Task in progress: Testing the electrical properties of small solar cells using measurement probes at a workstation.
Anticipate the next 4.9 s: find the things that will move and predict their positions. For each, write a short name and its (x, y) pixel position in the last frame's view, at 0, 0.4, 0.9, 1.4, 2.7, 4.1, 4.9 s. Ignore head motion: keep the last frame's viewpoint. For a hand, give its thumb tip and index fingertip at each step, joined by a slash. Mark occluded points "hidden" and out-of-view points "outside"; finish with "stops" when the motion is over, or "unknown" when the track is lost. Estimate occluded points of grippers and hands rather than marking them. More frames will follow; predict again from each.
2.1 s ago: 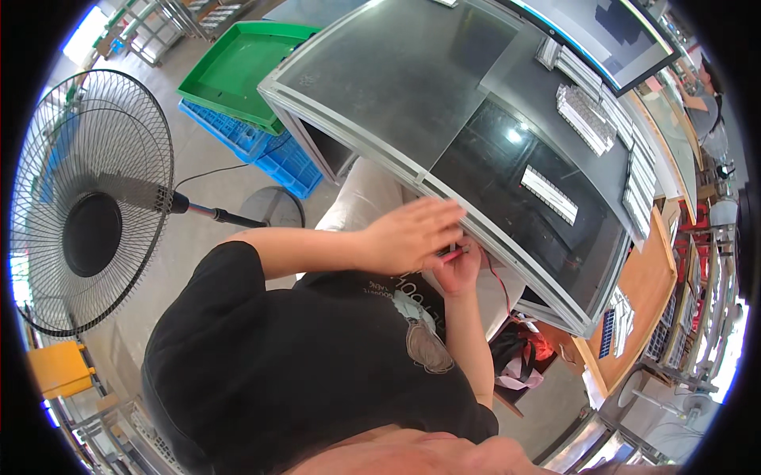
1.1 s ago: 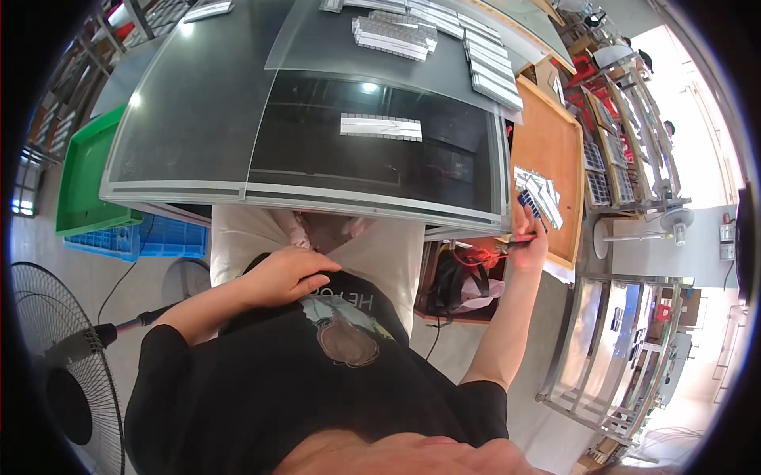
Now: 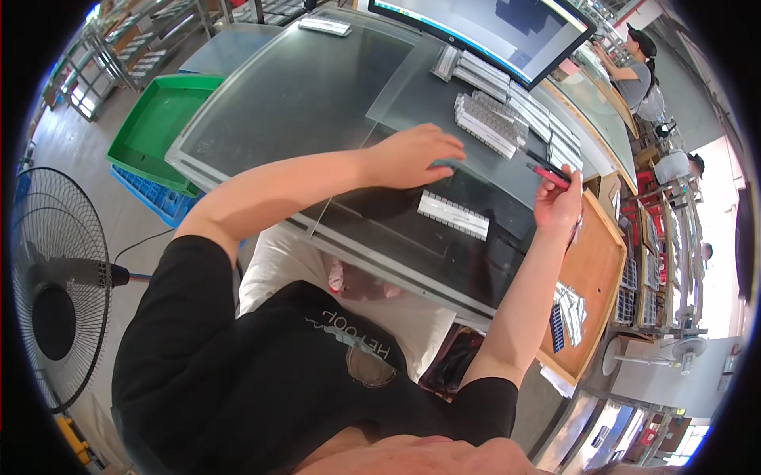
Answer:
red and black test probes: (549, 171) (533, 170) (518, 177) (505, 173) (505, 175) (507, 176) (509, 166)
small solar cell strip: (484, 138) (492, 140) (479, 158) (474, 163) (474, 164) (474, 163) (494, 154)
left hand: (447, 174)/(459, 159) (471, 136)/(483, 121) (455, 150)/(471, 139) (446, 162)/(461, 145) (447, 162)/(460, 148) (447, 162)/(458, 148) (465, 150)/(482, 148)
right hand: (578, 173)/(563, 169) (557, 179)/(547, 169) (549, 177)/(534, 173) (536, 168)/(523, 170) stops

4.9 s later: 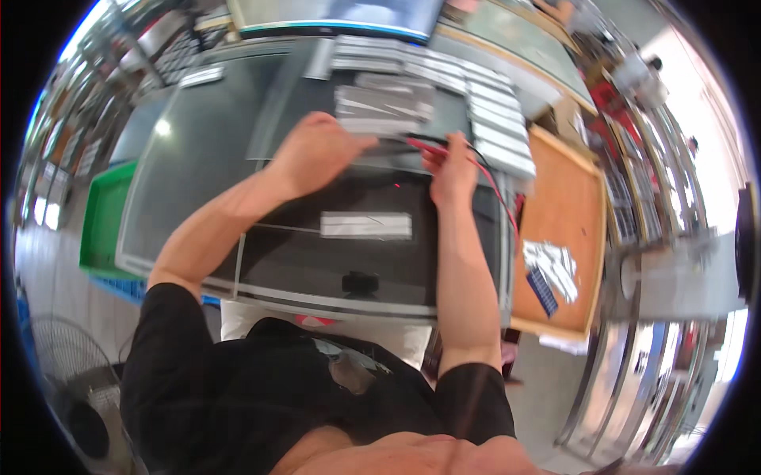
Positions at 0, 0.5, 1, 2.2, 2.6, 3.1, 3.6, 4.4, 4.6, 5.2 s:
red and black test probes: (426, 144) (443, 144) (426, 138) (426, 139) (439, 144) (440, 144) (446, 147) (424, 143) (423, 141) (437, 145)
small solar cell strip: (386, 145) (498, 143) (544, 256) (546, 239) (546, 239) (546, 239) (546, 239) (546, 239) hidden hidden
small solar cell strip: (378, 125) (378, 125) (378, 125) (379, 128) (378, 140) (380, 135) (378, 114) hidden hidden hidden
left hand: (354, 153)/(372, 143) (504, 112)/(522, 111) (570, 233)/(574, 232) (351, 133)/(361, 115) (348, 151)/(356, 132) (346, 138)/(359, 115) (340, 125)/(353, 100) (515, 187)/(524, 167) (369, 128)/(378, 107) (349, 166)/(349, 137)
right hand: (455, 136)/(446, 141) (467, 141)/(454, 140) (462, 134)/(442, 134) (463, 135)/(450, 136) (470, 137)/(457, 139) (470, 136)/(457, 138) (473, 140)/(461, 141) (462, 141)/(450, 138) (456, 133)/(445, 139) (468, 137)/(454, 137)

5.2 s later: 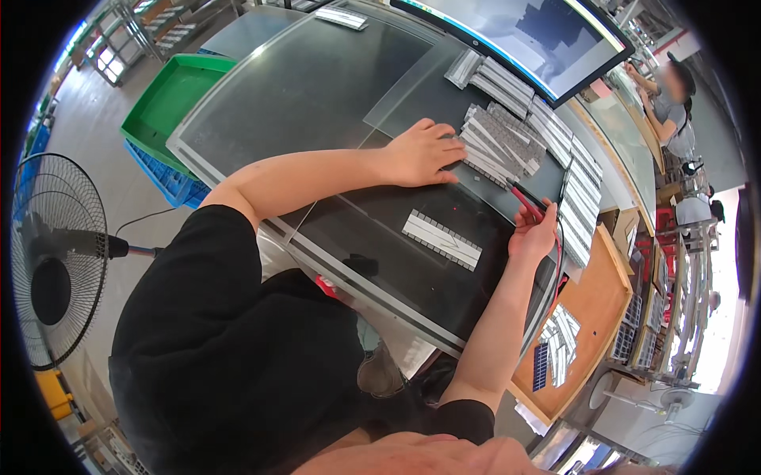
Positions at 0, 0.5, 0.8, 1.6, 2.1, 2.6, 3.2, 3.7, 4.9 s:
red and black test probes: (527, 198) (514, 199) (510, 197) (512, 197) (515, 198) (524, 201) (495, 205) (515, 200) (537, 204)
small solar cell strip: (486, 166) (479, 186) (476, 184) (475, 183) (475, 184) (469, 172) (444, 157) (456, 147) (451, 244)
left hand: (451, 177)/(463, 153) (443, 178)/(459, 164) (443, 178)/(458, 164) (442, 181)/(457, 165) (440, 176)/(457, 163) (441, 150)/(454, 142) (434, 123)/(442, 110) (434, 115)/(440, 111) (412, 238)/(431, 239)
right hand: (555, 206)/(543, 200) (547, 197)/(534, 195) (541, 195)/(530, 193) (540, 195)/(530, 194) (544, 198)/(533, 195) (553, 202)/(540, 201) (527, 194)/(516, 196) (543, 195)/(531, 194) (562, 210)/(550, 205)

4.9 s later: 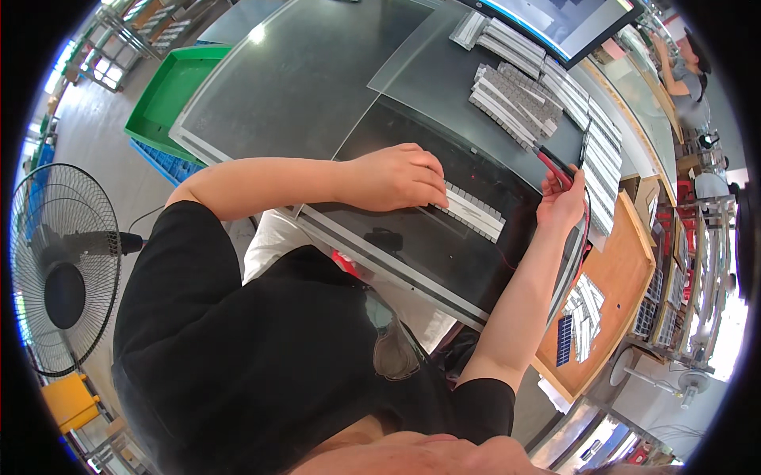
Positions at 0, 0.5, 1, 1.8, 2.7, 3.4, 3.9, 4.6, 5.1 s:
red and black test probes: (555, 166) (552, 166) (551, 169) (551, 165) (525, 157) stops
small solar cell strip: (502, 120) (502, 120) (502, 120) (508, 132) (493, 147) (489, 142) stops
left hand: (424, 204)/(445, 204) (456, 160)/(475, 144) (459, 168)/(481, 157) (485, 124)/(511, 113) (464, 142)/(486, 123) (462, 141)/(484, 115) stops
right hand: (582, 173)/(569, 168) (581, 171)/(568, 166) (579, 171)/(567, 166) (582, 169)/(568, 165) (556, 154)/(544, 153) stops

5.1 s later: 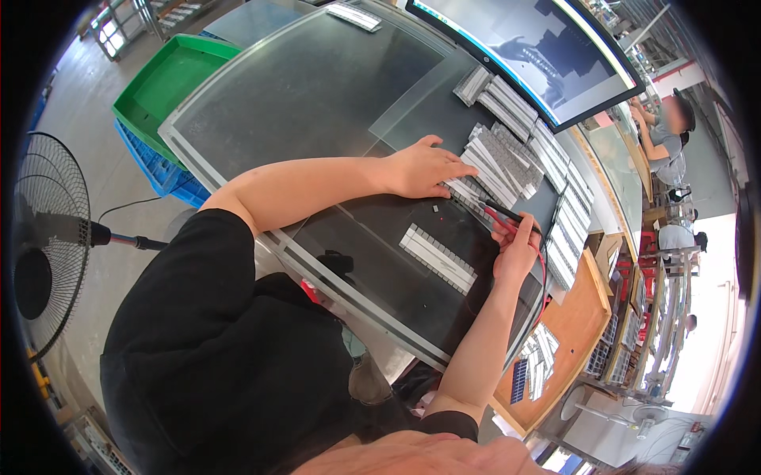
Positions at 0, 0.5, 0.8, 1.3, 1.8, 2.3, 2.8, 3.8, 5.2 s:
red and black test probes: (503, 215) (504, 216) (503, 214) (528, 225) (524, 228) (494, 245) (493, 248) (495, 262) (493, 265)
small solar cell strip: (471, 199) (471, 200) (471, 200) (477, 196) (479, 194) (486, 212) (487, 215) (499, 206) (500, 212)
right hand: (530, 218)/(521, 215) (530, 218)/(521, 214) (533, 219)/(523, 215) (553, 235)/(542, 228) (552, 230)/(536, 225) (537, 222)/(526, 206) (525, 225)/(522, 216) (550, 235)/(542, 227) (550, 240)/(543, 230)

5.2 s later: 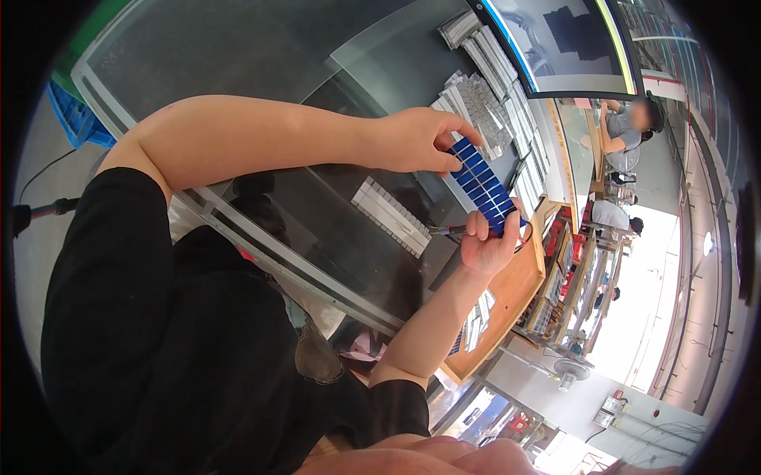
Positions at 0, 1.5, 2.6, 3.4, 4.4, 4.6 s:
red and black test probes: (453, 230) (458, 231) hidden hidden (483, 188) (478, 183)
small solar cell strip: (483, 185) (486, 186) (557, 300) (472, 329) stops
left hand: (454, 167)/(475, 147) (460, 174)/(478, 154) (549, 281)/(558, 272) (519, 237)/(537, 234) (424, 140)/(445, 134) (416, 150)/(441, 139)
right hand: (520, 216)/(512, 203) (500, 209)/(506, 196) (512, 213)/(516, 205) (518, 222)/(527, 205) (522, 204)/(507, 188) (515, 197)/(498, 183)

